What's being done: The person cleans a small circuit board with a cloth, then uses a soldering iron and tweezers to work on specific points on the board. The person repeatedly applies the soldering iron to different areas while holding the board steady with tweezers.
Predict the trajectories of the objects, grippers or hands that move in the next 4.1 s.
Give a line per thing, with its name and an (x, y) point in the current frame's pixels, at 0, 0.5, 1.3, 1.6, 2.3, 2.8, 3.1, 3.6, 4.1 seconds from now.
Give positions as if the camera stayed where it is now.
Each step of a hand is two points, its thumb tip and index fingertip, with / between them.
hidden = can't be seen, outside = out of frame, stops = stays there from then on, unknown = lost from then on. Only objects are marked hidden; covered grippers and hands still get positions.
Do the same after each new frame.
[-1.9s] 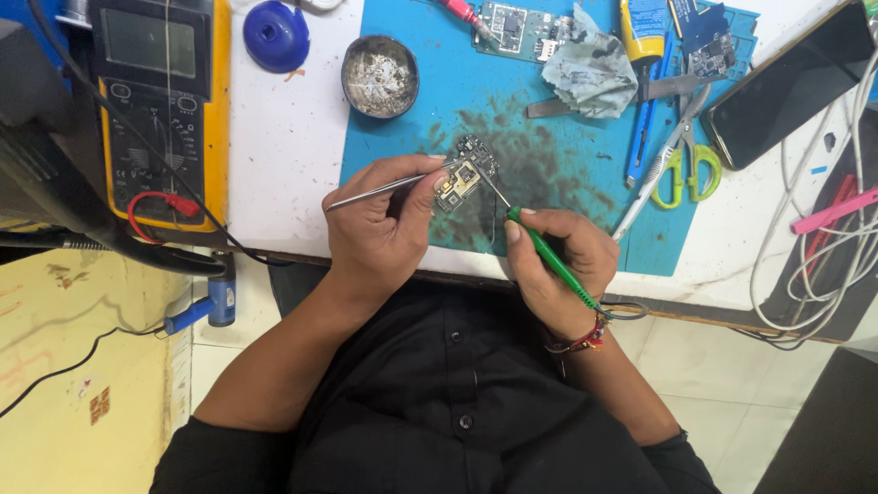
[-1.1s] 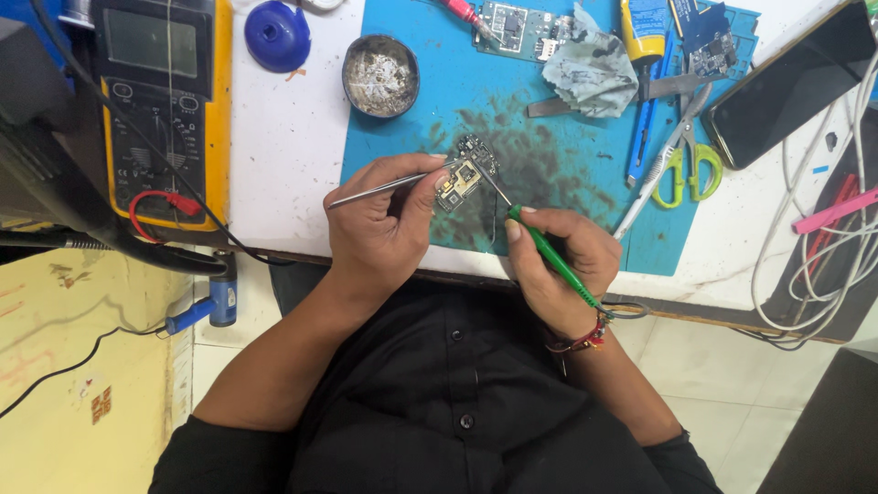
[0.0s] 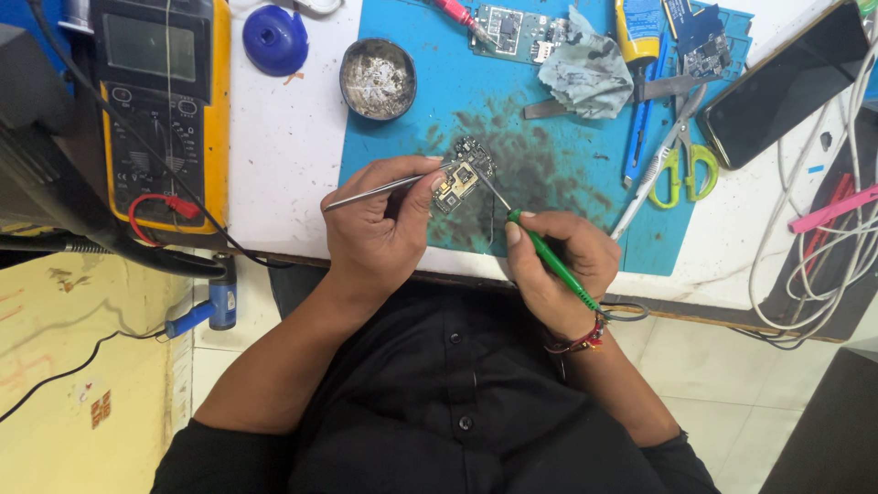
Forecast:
metal tweezers: (390, 187) (388, 186) (389, 186) (388, 186) (391, 186) (386, 184) (379, 190) (284, 122) (302, 114)
green soldering iron: (535, 242) (534, 241) (533, 236) (531, 238) (533, 238) (542, 231) (543, 238) (520, 208) (523, 197)
left hand: (439, 176)/(434, 160) (438, 176)/(433, 160) (438, 176)/(432, 159) (439, 175)/(434, 159) (439, 175)/(434, 159) (436, 173)/(430, 160) (431, 183)/(423, 166) (345, 109)/(334, 101) (352, 100)/(342, 100)
right hand: (519, 225)/(529, 217) (516, 224)/(527, 216) (514, 222)/(527, 213) (512, 224)/(526, 215) (515, 222)/(527, 215) (526, 221)/(536, 202) (512, 221)/(520, 193) (462, 220)/(500, 170) (468, 209)/(502, 158)

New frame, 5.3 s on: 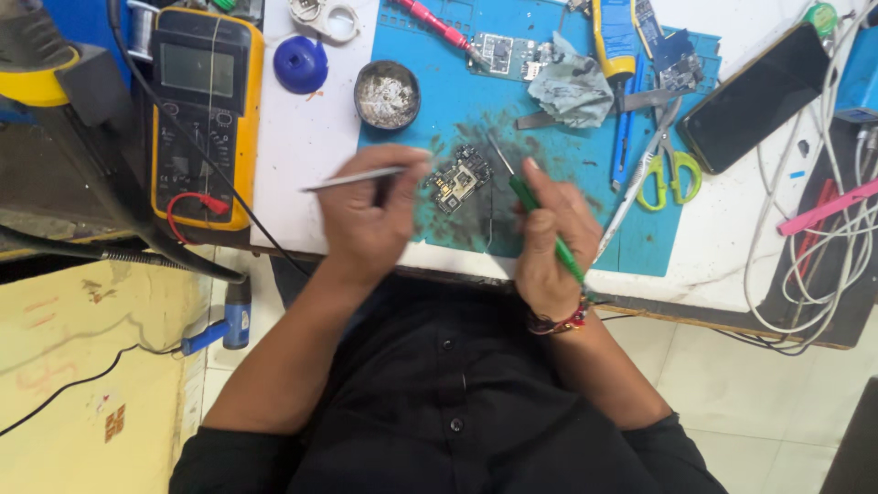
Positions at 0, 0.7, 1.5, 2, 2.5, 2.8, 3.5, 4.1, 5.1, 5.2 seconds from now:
metal tweezers: (368, 174) (415, 175) (405, 176) stops
green soldering iron: (535, 213) (535, 238) stops
left hand: (418, 160)/(413, 152) (455, 168)/(450, 159) (450, 166)/(443, 156) stops
right hand: (532, 206)/(529, 161) (521, 225)/(535, 218) (514, 224)/(527, 219) stops

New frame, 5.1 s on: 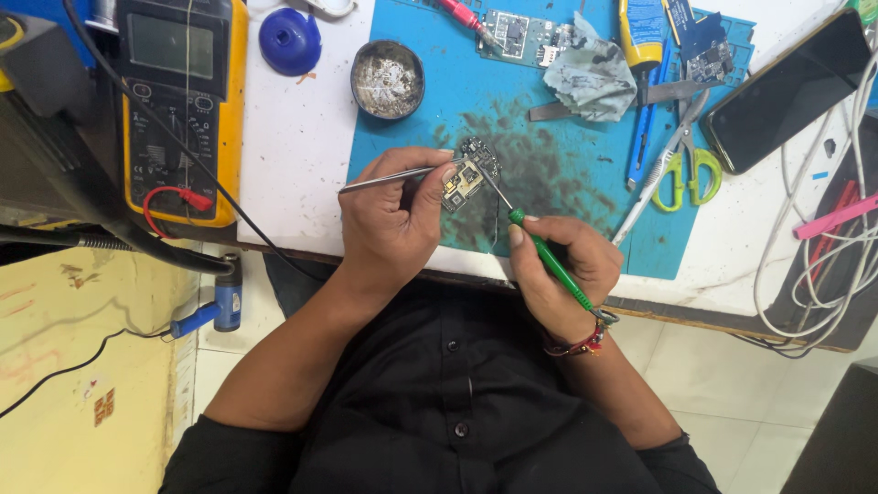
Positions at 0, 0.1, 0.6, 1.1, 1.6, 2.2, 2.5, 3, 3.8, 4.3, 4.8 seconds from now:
metal tweezers: (401, 176) (400, 175) (399, 174) (399, 175) (400, 175) (399, 177) (400, 175) (397, 178) (393, 172) (348, 172) (355, 176)
green soldering iron: (536, 242) (534, 240) (536, 241) (537, 241) (536, 241) (537, 240) (535, 241) (534, 239) (533, 235) (504, 169) (520, 176)
left hand: (448, 165)/(441, 152) (448, 165)/(441, 152) (447, 166)/(440, 152) (446, 166)/(439, 152) (448, 166)/(441, 153) (446, 166)/(440, 153) (447, 165)/(439, 152) (446, 166)/(439, 155) (443, 162)/(435, 151) (399, 163)/(391, 151) (408, 170)/(400, 156)
right hand: (518, 227)/(531, 222) (518, 228)/(529, 222) (519, 227)/(530, 221) (520, 227)/(531, 223) (521, 227)/(531, 222) (521, 226)/(532, 221) (518, 226)/(530, 221) (517, 226)/(530, 219) (518, 222)/(530, 213) (505, 208)/(488, 138) (476, 193)/(502, 144)

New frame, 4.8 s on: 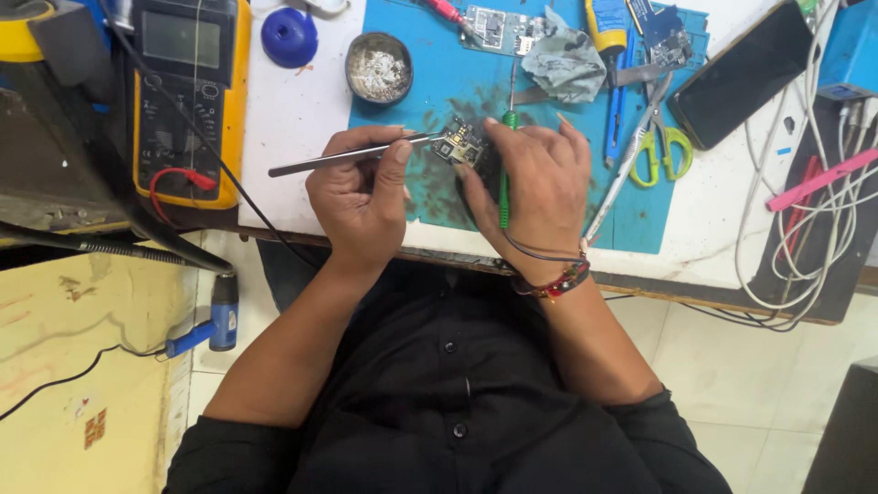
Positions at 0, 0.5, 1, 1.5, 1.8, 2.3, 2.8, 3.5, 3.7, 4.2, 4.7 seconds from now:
metal tweezers: (357, 155) (373, 158) (386, 157) (419, 175) stops
green soldering iron: (508, 151) (512, 149) (549, 163) (532, 224) stops
left hand: (406, 148)/(398, 136) (424, 152)/(414, 140) (434, 154)/(429, 142) (456, 164)/(452, 149) (459, 164)/(456, 149) (455, 163)/(451, 149) stops
right hand: (468, 170)/(489, 121) (488, 182)/(493, 125) (526, 168)/(541, 116) (519, 214)/(532, 210) (518, 213)/(531, 210) stops

